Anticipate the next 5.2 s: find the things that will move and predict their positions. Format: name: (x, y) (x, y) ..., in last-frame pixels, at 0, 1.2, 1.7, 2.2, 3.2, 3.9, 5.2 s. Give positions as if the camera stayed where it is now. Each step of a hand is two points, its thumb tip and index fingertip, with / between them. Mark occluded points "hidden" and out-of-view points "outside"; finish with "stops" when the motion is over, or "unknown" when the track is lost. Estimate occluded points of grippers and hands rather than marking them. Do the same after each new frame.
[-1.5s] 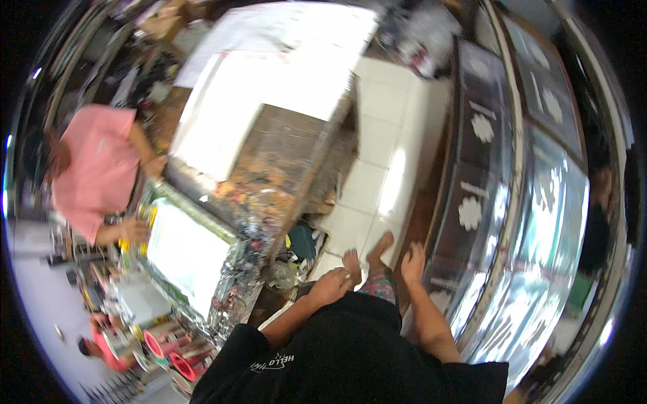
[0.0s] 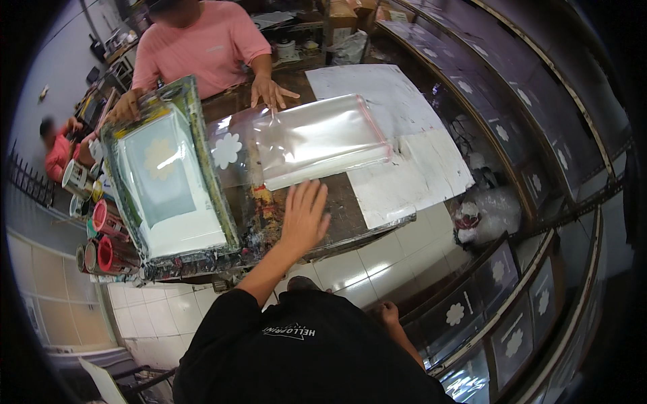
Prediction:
clear plastic bag with white flower print: (231, 149) (314, 288) (301, 348) outside outside hidden hidden
left hand: (326, 218)/(324, 187) (295, 355)/(321, 351) (233, 337)/(246, 337) (201, 329)/(211, 323) (199, 330)/(210, 326) (218, 330)/(225, 327) (282, 332)/(290, 324)
right hand: (380, 305)/(381, 303) (351, 337)/(358, 328) (315, 378)/(327, 372) outside outside (278, 375)/(290, 381) (304, 357)/(312, 356)

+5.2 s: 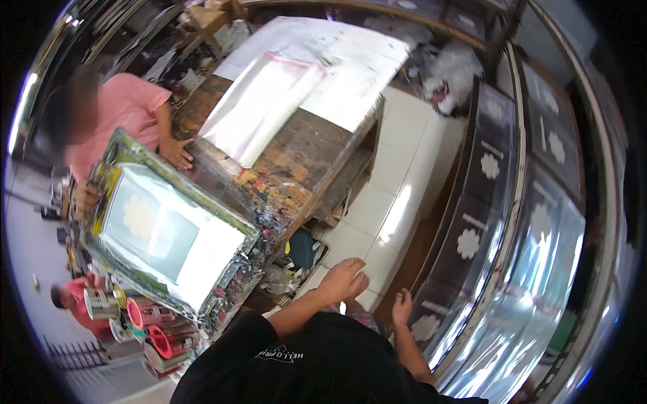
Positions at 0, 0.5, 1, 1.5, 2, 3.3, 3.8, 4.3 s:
clear plastic bag with white flower print: hidden hidden (193, 160) (228, 139) (317, 161) (427, 319) stops
left hand: (357, 284)/(358, 272) (332, 203)/(324, 188) (306, 145)/(288, 119) (287, 120)/(286, 115) (385, 211)/(390, 201) (274, 353)/(278, 348) (269, 352)/(273, 347) (270, 352)/(273, 346)
right hand: (399, 296)/(404, 290) (420, 242)/(420, 241) (422, 221)/(423, 221) (414, 232)/(414, 232) (431, 183)/(414, 171) (408, 355)/(414, 357) (407, 352)/(412, 354) (409, 350)/(413, 352)

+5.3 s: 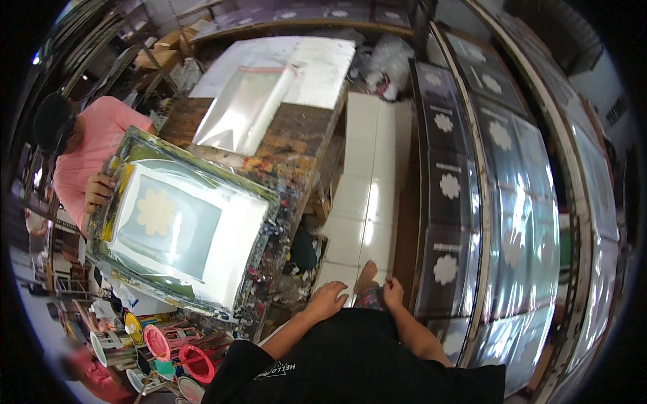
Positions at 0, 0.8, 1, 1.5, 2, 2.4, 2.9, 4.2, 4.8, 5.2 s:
clear plastic bag with white flower print: hidden hidden hidden hidden hidden hidden hidden (259, 130) (356, 157) (377, 225)
left hand: (346, 295)/(345, 287) (341, 171)/(331, 158) (334, 173)/(316, 155) (331, 178)/(314, 155) (333, 175)/(316, 152) (334, 175)/(316, 153) (337, 175)/(317, 152) (305, 119)/(300, 107) (406, 199)/(412, 179) (367, 284)/(375, 265)
right hand: (386, 284)/(388, 279) (417, 197)/(416, 197) (410, 193)/(409, 192) (420, 218)/(420, 219) (411, 200)/(410, 200) (413, 205)/(413, 206) (415, 206)/(415, 207) (416, 194)/(414, 193) (416, 159)/(408, 154) (418, 245)/(415, 239)

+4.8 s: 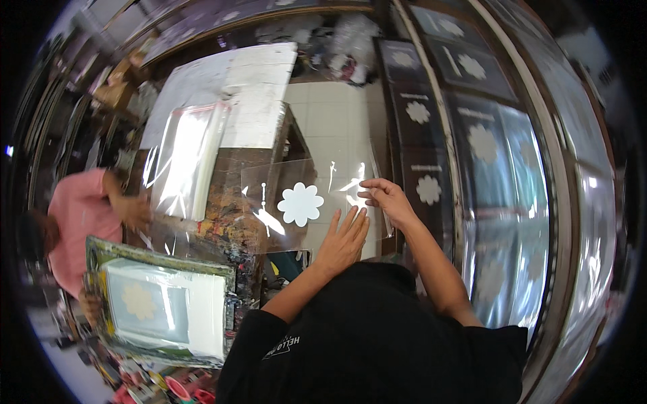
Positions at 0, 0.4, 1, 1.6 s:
clear plastic bag with white flower print: (301, 204) (342, 258) (391, 337) (445, 350)
left hand: (362, 243)/(367, 221) (335, 321)/(340, 304) (321, 367)/(321, 358) (324, 383)/(322, 376)
right hand: (372, 192)/(364, 185) (387, 273)/(383, 267) (427, 353)/(427, 350) (470, 348)/(471, 345)

